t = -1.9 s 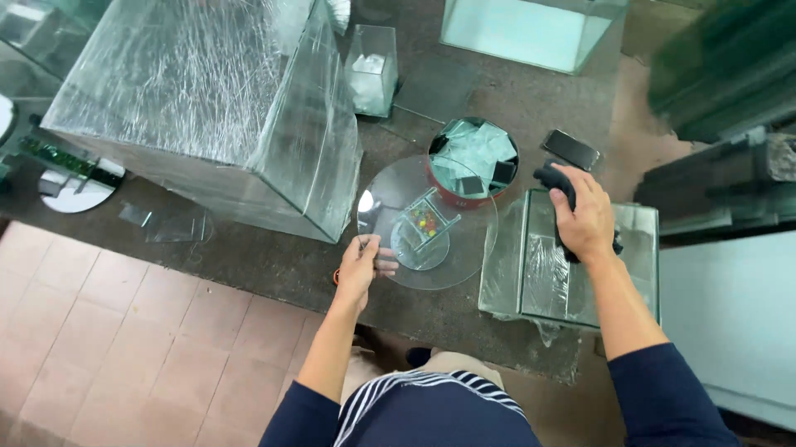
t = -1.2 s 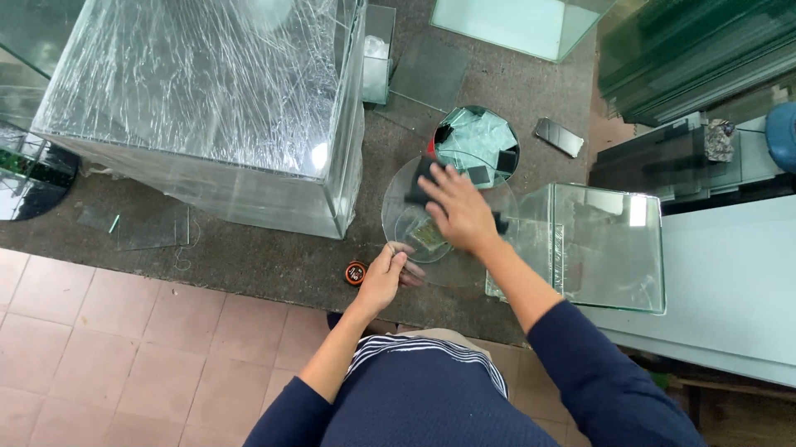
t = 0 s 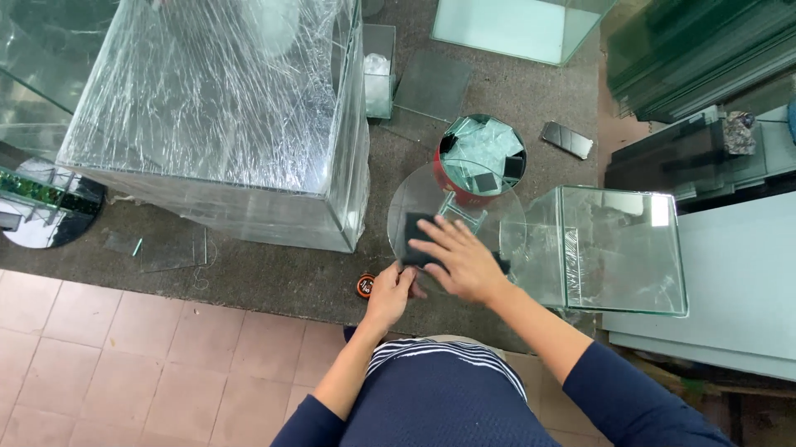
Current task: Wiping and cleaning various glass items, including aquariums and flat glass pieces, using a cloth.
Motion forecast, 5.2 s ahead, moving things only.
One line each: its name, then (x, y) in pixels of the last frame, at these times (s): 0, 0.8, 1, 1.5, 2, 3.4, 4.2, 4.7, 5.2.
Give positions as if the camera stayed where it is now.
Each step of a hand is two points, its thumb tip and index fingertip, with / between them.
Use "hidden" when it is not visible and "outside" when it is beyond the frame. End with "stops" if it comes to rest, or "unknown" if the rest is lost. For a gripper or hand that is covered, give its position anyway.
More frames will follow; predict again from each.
dark cleaning cloth: (429, 241) (426, 192) (438, 240) (497, 214) (499, 248) (501, 177) (499, 231) (508, 265) (580, 242)
round glass stand with marble-filled column: (455, 227) (452, 218) (455, 230) (448, 237) (445, 271) (454, 198) (450, 253) (447, 274) (477, 280)
left hand: (412, 269)/(419, 279) (415, 276)/(422, 291) (416, 278)/(421, 290) (407, 282)/(409, 286) (399, 326)/(399, 326) (421, 229)/(424, 238) (410, 271)/(401, 256) (406, 273)/(401, 268) (404, 274)/(404, 275)
right hand: (425, 267)/(411, 243) (409, 203)/(417, 173) (426, 262)/(427, 228) (488, 186)/(499, 199) (490, 227)/(504, 225) (495, 154)/(513, 150) (492, 206)/(507, 202) (504, 244)/(505, 236) (588, 214)/(588, 188)

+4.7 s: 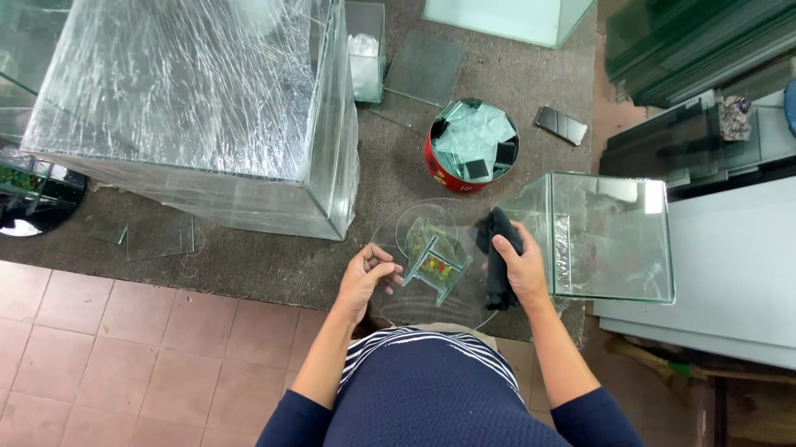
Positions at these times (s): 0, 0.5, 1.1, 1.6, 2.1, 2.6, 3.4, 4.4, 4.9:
dark cleaning cloth: (498, 257) (568, 233) (634, 249) (601, 256) (581, 257) (553, 222) (476, 197) (400, 210) (423, 188)
round glass stand with marble-filled column: (435, 266) (464, 270) (489, 299) (463, 302) (451, 304) (456, 279) (436, 239) (434, 245) (436, 238)
left hand: (394, 265)/(389, 260) (387, 266)/(387, 267) (371, 329)/(372, 320) (350, 322)/(350, 317) (341, 322)/(342, 315) (364, 299)/(365, 290) (388, 258)/(387, 244) (388, 265)/(387, 258) (386, 263)/(388, 259)
right hand: (493, 235)/(494, 228) (575, 205)/(576, 179) (647, 224)/(644, 178) (611, 218)/(602, 183) (590, 222)/(580, 191) (550, 195)/(548, 169) (463, 173)/(469, 160) (391, 232)/(379, 216) (412, 201)/(400, 181)

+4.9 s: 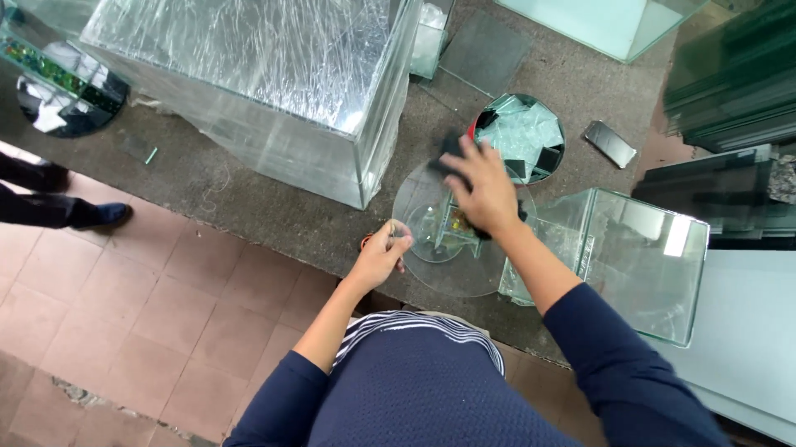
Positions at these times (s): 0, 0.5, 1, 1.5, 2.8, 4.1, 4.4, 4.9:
dark cleaning cloth: (463, 171) (454, 180) (388, 271) (410, 236) (472, 231) (426, 225) (467, 178) (447, 179)
left hand: (407, 239)/(409, 235) (403, 247)/(402, 240) (380, 274)/(377, 240) (406, 226)/(395, 210) (448, 257)/(457, 221) (386, 230)/(381, 239) stops
right hand: (448, 182)/(442, 159) (435, 203)/(426, 176) (396, 255)/(386, 227) (444, 235)/(453, 203) (469, 240)/(481, 194) (413, 267)/(408, 223) (443, 209)/(455, 169) (421, 209)/(431, 168)

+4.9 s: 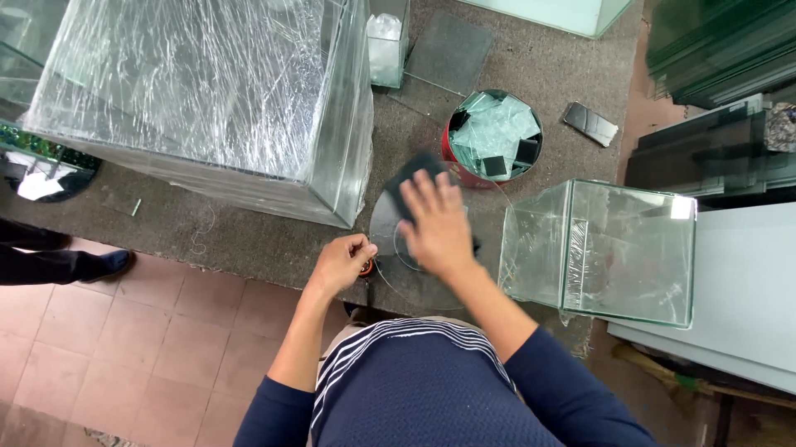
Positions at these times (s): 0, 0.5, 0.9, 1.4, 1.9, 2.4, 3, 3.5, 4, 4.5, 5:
dark cleaning cloth: (420, 192) (423, 197) (440, 192) (453, 182) (433, 186) (441, 184) (406, 217) (431, 187) (478, 196) (487, 198) (487, 198)
right hand: (399, 226)/(402, 185) (402, 231)/(404, 189) (419, 223)/(424, 184) (431, 212)/(441, 174) (412, 218)/(414, 182) (425, 212)/(429, 179) (394, 248)/(393, 216) (415, 215)/(420, 182) (467, 192)/(480, 165) (481, 181)/(494, 166) (479, 183)/(493, 167)

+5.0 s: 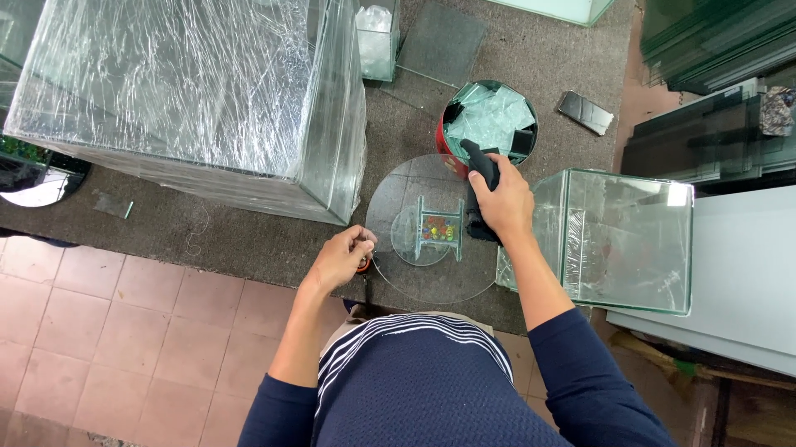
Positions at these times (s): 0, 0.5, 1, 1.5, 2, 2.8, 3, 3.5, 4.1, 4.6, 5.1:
dark cleaning cloth: (481, 190) (481, 190) (481, 190) (480, 191) (480, 191) (481, 195) (479, 208) (475, 224) (469, 232) (470, 231) (473, 227)
round glass stand with marble-filled column: (439, 230) (439, 230) (439, 229) (438, 228) (438, 229) (437, 233) (435, 245) (427, 253) (419, 261) (419, 261) (425, 252)
left hand: (370, 243)/(373, 244) (370, 244)/(374, 243) (370, 244)/(374, 243) (369, 243)/(375, 243) (369, 245)/(375, 244) (367, 247)/(374, 250) (363, 261)/(371, 264) (353, 267)/(364, 266) (344, 271)/(354, 269) (345, 272)/(354, 270) (350, 267)/(361, 266)
right hand: (473, 175)/(486, 159) (473, 175)/(486, 158) (473, 174)/(486, 158) (472, 175)/(485, 159) (473, 175)/(486, 159) (474, 177)/(486, 168) (474, 190)/(487, 180) (468, 202)/(479, 193) (461, 214)/(472, 202) (462, 215)/(473, 202) (468, 206)/(479, 195)

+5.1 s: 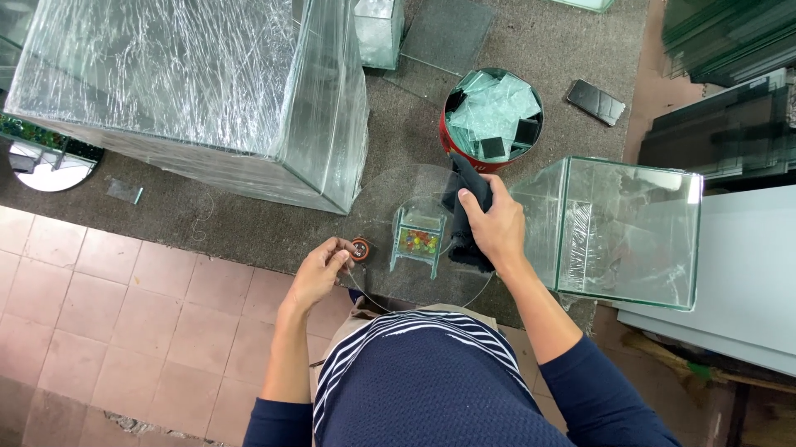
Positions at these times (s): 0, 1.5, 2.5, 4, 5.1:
dark cleaning cloth: (466, 214) (391, 203) (401, 205) (454, 201) (423, 201)
round glass stand with marble-filled column: (418, 240) (432, 213) (428, 217) (429, 218) (437, 215)
left hand: (344, 254)/(355, 252) (366, 230)/(367, 224) (372, 229)/(372, 224) (362, 175)/(379, 190) (365, 172)/(374, 188)
right hand: (460, 192)/(473, 182) (371, 231)/(376, 184) (396, 233)/(386, 191) (447, 232)/(442, 186) (422, 233)/(411, 184)

